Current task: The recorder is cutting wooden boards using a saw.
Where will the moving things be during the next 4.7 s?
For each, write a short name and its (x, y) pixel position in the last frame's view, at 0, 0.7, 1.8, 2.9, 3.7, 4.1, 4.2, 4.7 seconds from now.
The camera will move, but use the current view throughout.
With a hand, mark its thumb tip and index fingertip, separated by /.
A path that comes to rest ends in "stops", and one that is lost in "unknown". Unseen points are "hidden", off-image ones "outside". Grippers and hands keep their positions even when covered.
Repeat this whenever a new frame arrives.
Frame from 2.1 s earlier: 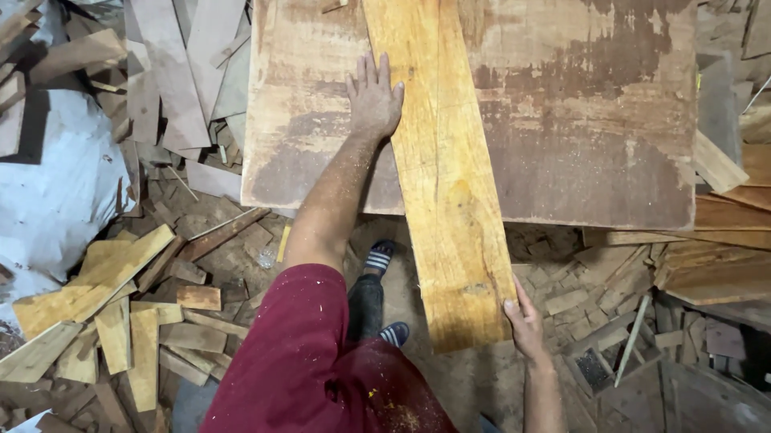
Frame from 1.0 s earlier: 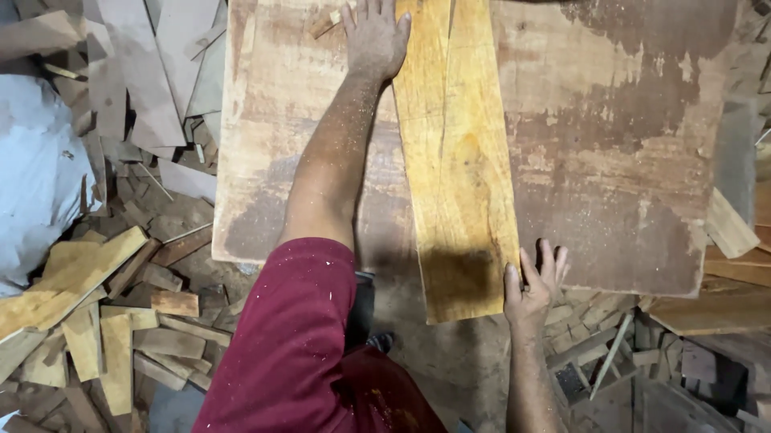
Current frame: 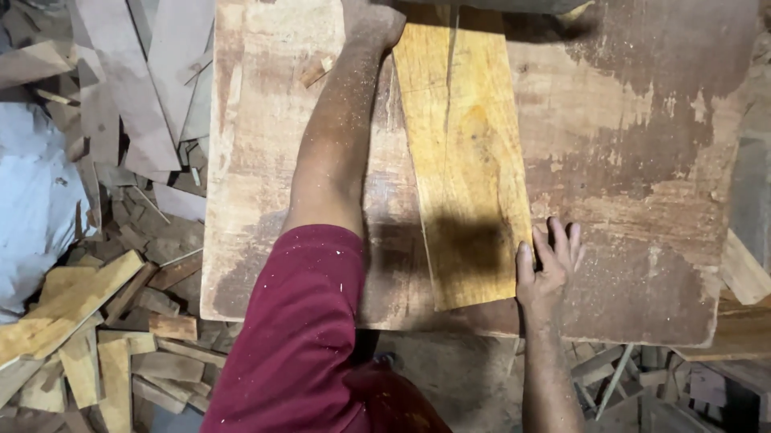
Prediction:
long yellow wooden board: (460, 106) (459, 108) (446, 340) outside (384, 401) (380, 348) (379, 345) (379, 342)
left hand: (388, 16)/(384, 11) (397, 8)/outside (404, 303)/(381, 272) outside (375, 339)/(330, 284) (381, 293)/(344, 236) (382, 291)/(345, 234) (382, 281)/(345, 226)
right hand: (524, 247)/(532, 229) (530, 239)/(539, 221) outside outside outside outside outside outside

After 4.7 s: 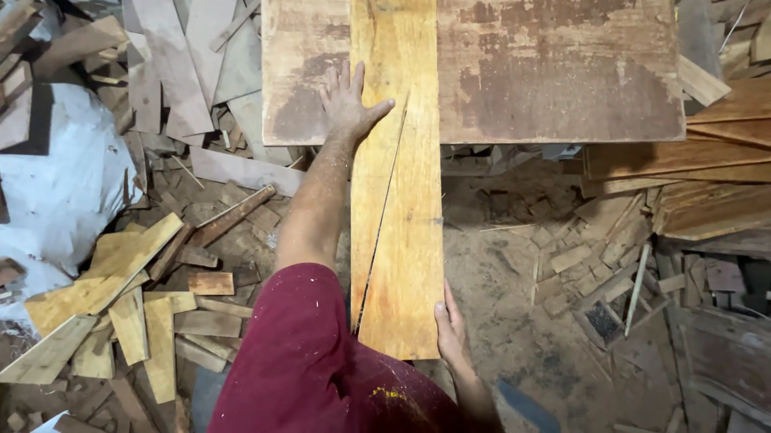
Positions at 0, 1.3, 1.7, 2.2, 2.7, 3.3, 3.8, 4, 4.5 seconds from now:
long yellow wooden board: (396, 159) (400, 133) (405, 155) (408, 141) (414, 147) (414, 138) (417, 141) stops
left hand: (393, 108)/(359, 64) (393, 79)/(358, 38) (397, 102)/(361, 61) (399, 86)/(363, 46) (402, 90)/(365, 50) stops
right hand: (439, 305)/(445, 282) (444, 275)/(446, 256) (452, 299)/(453, 278) (458, 281)/(459, 261) (464, 284)/(466, 263) (469, 280)/(467, 260) (473, 280)/(472, 261) (475, 280)/(473, 262) (486, 275)/(487, 255)

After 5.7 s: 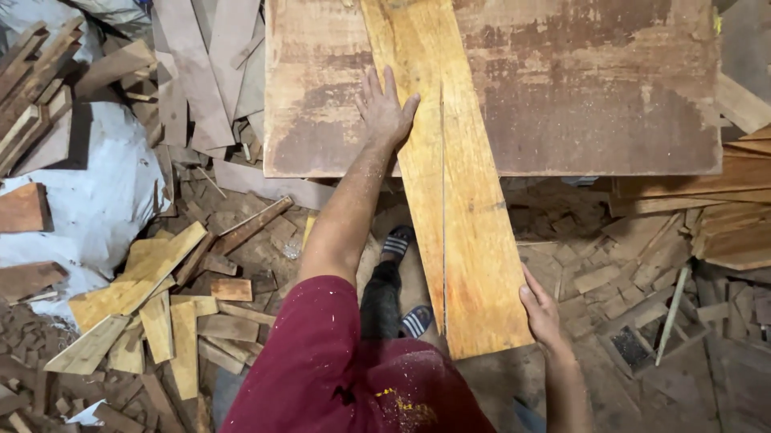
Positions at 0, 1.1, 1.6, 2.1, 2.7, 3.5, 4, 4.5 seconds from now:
long yellow wooden board: (445, 159) (450, 133) (454, 148) (453, 131) (453, 113) (452, 80) (450, 60) (451, 49)
left hand: (418, 97)/(385, 67) (422, 79)/(388, 50) (425, 96)/(390, 68) (423, 77)/(389, 48) (423, 58)/(389, 30) (420, 23)/outside (418, 1)/outside unknown
right hand: (522, 287)/(521, 266) (531, 267)/(530, 247) (537, 284)/(536, 263) (535, 262)/(535, 245) (534, 247)/(533, 229) (531, 211)/(530, 193) (530, 188)/(530, 172) (521, 176)/(533, 156)

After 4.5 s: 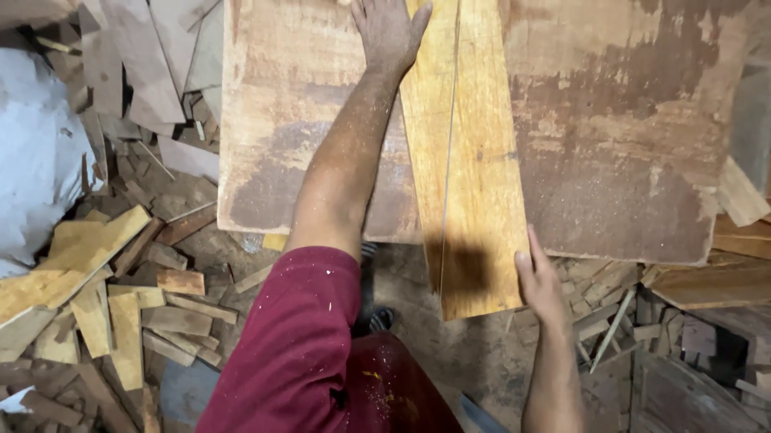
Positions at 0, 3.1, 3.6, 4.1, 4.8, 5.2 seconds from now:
long yellow wooden board: (458, 90) (474, 56) (485, 141) (444, 292) (541, 285) (459, 248)
tapered yellow board with dark knot: hidden hidden (430, 36) (406, 216) (310, 250) (477, 219)
right hand: (518, 255)/(532, 228) (495, 214)/(514, 160) (485, 294)/(506, 245) (475, 419)/(496, 392) (519, 385)/(515, 378) (351, 299)/(343, 297)

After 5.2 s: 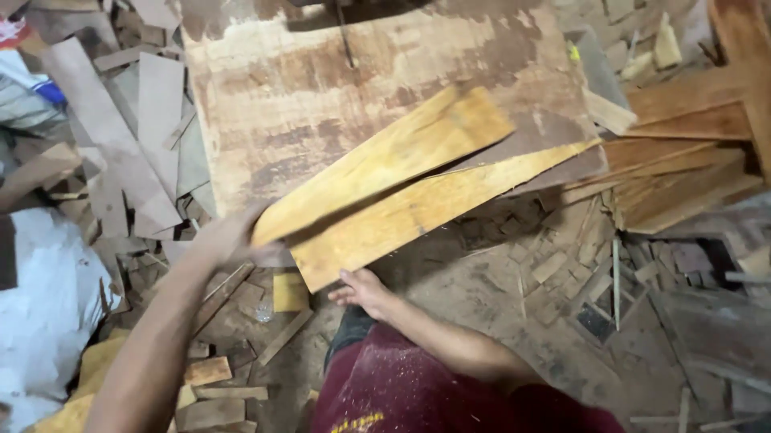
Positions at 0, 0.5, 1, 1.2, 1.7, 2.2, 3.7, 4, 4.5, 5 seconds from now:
long yellow wooden board: (416, 214) (416, 182) stops
tapered yellow board with dark knot: (392, 156) (458, 87) (458, 87) (457, 85) (455, 75) (452, 69) (453, 66) (454, 64) (452, 56) (444, 41)
left hand: (280, 248)/(273, 198) (333, 138)/(316, 106) (323, 104)/(308, 67) (323, 95)/(307, 62) (320, 88)/(305, 57) (321, 81)/(303, 53) (317, 81)/(302, 51) (319, 81)/(303, 51) (317, 74)/(301, 45) (315, 64)/(297, 35)
right hand: (341, 271)/(337, 276) (415, 140)/(425, 98) (403, 103)/(401, 56) (400, 98)/(398, 51) (394, 88)/(395, 43) (396, 85)/(395, 40) (400, 85)/(393, 38) (399, 86)/(391, 38) (397, 80)/(389, 31) (388, 65)/(386, 19)

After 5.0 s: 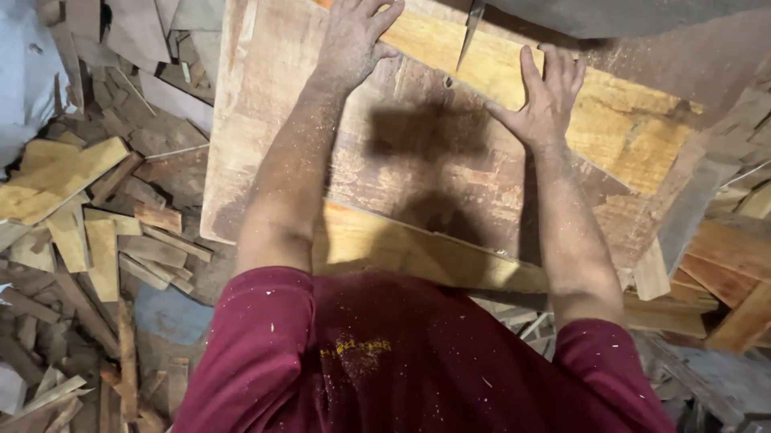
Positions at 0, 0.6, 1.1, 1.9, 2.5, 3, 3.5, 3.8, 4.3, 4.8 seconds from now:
long yellow wooden board: (434, 255) (434, 255) (434, 255) (434, 255) (408, 256) (425, 254) (403, 242) (408, 240) (442, 321) (484, 305)
tapered yellow board with dark knot: (569, 102) (528, 195) (269, 226) (93, 222) outside stops
small pointed yellow wood offcut: hidden (321, 136) (303, 153) (303, 153) (278, 122) (484, 290) hidden hidden hidden hidden
left hand: (399, 54)/outside (336, 155)/(326, 110) (110, 356)/(127, 330) (191, 199)/(172, 153) (287, 143)/(278, 107) (433, 315)/(453, 272) (398, 264)/(422, 210) (399, 266)/(423, 213) (417, 315)/(429, 291) (365, 339)/(378, 323)
right hand: (485, 105)/(524, 49) (443, 231)/(471, 182) (252, 348)/(215, 320) unknown

